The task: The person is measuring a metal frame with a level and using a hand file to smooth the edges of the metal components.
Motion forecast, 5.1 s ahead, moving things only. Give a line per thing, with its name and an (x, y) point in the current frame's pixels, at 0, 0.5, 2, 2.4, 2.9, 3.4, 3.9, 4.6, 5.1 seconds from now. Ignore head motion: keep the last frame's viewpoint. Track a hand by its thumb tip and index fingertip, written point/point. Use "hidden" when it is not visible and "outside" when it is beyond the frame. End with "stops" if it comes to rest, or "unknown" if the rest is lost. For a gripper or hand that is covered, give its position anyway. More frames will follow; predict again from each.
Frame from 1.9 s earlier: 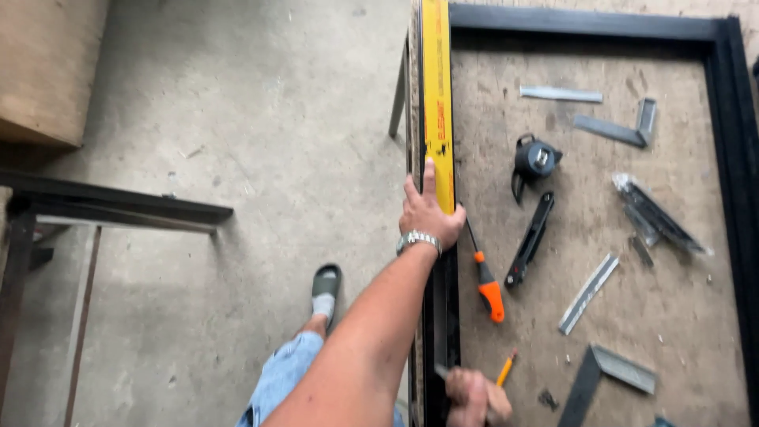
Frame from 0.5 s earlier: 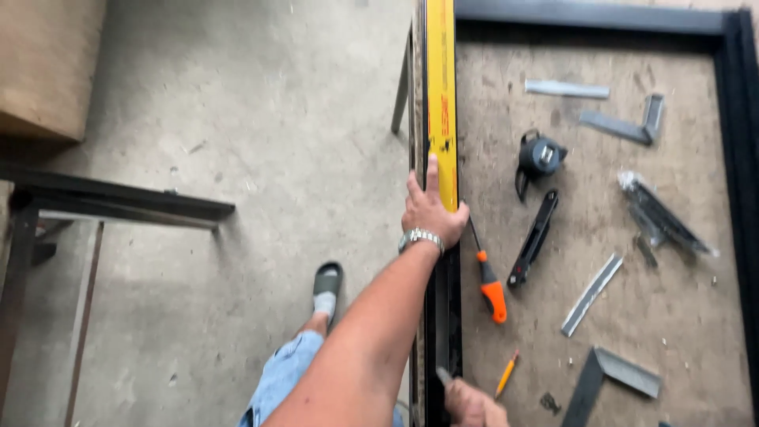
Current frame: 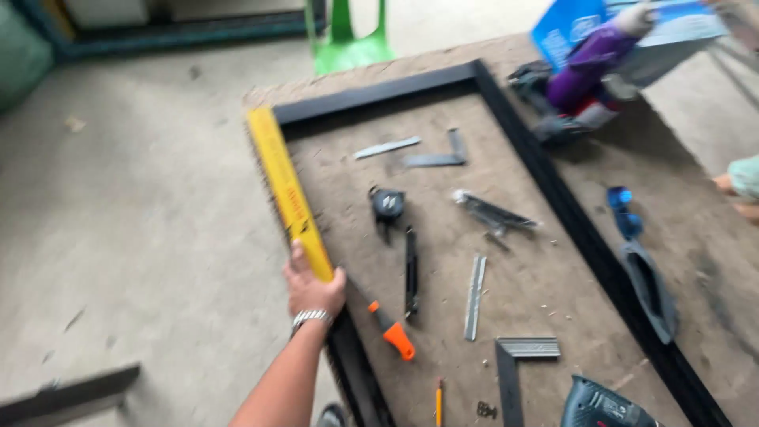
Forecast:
metal hand file: outside outside outside (365, 417) (362, 413) (365, 415) (354, 423) (354, 419) outside

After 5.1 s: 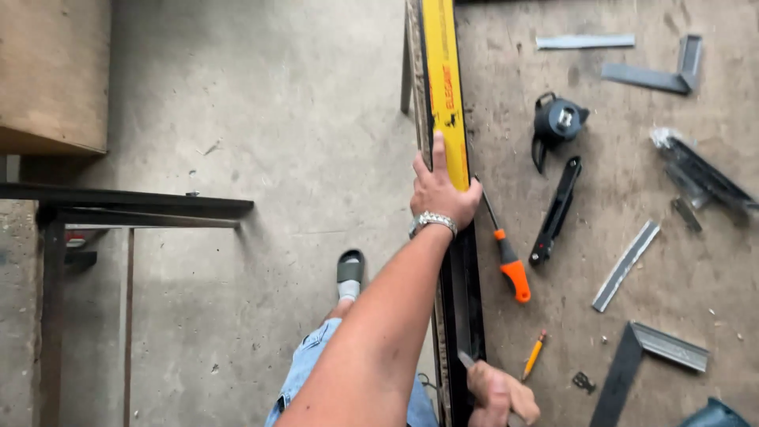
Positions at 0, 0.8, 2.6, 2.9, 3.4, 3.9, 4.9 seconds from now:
metal hand file: (467, 361) (465, 348) (460, 332) (466, 359) (464, 341) (467, 353) (464, 351)
right hand: (497, 362)/(476, 380) (493, 360)/(491, 388) (475, 338)/(465, 344) (481, 377)/(475, 371) (483, 361)/(468, 375) (487, 356)/(471, 379) (486, 363)/(476, 390)

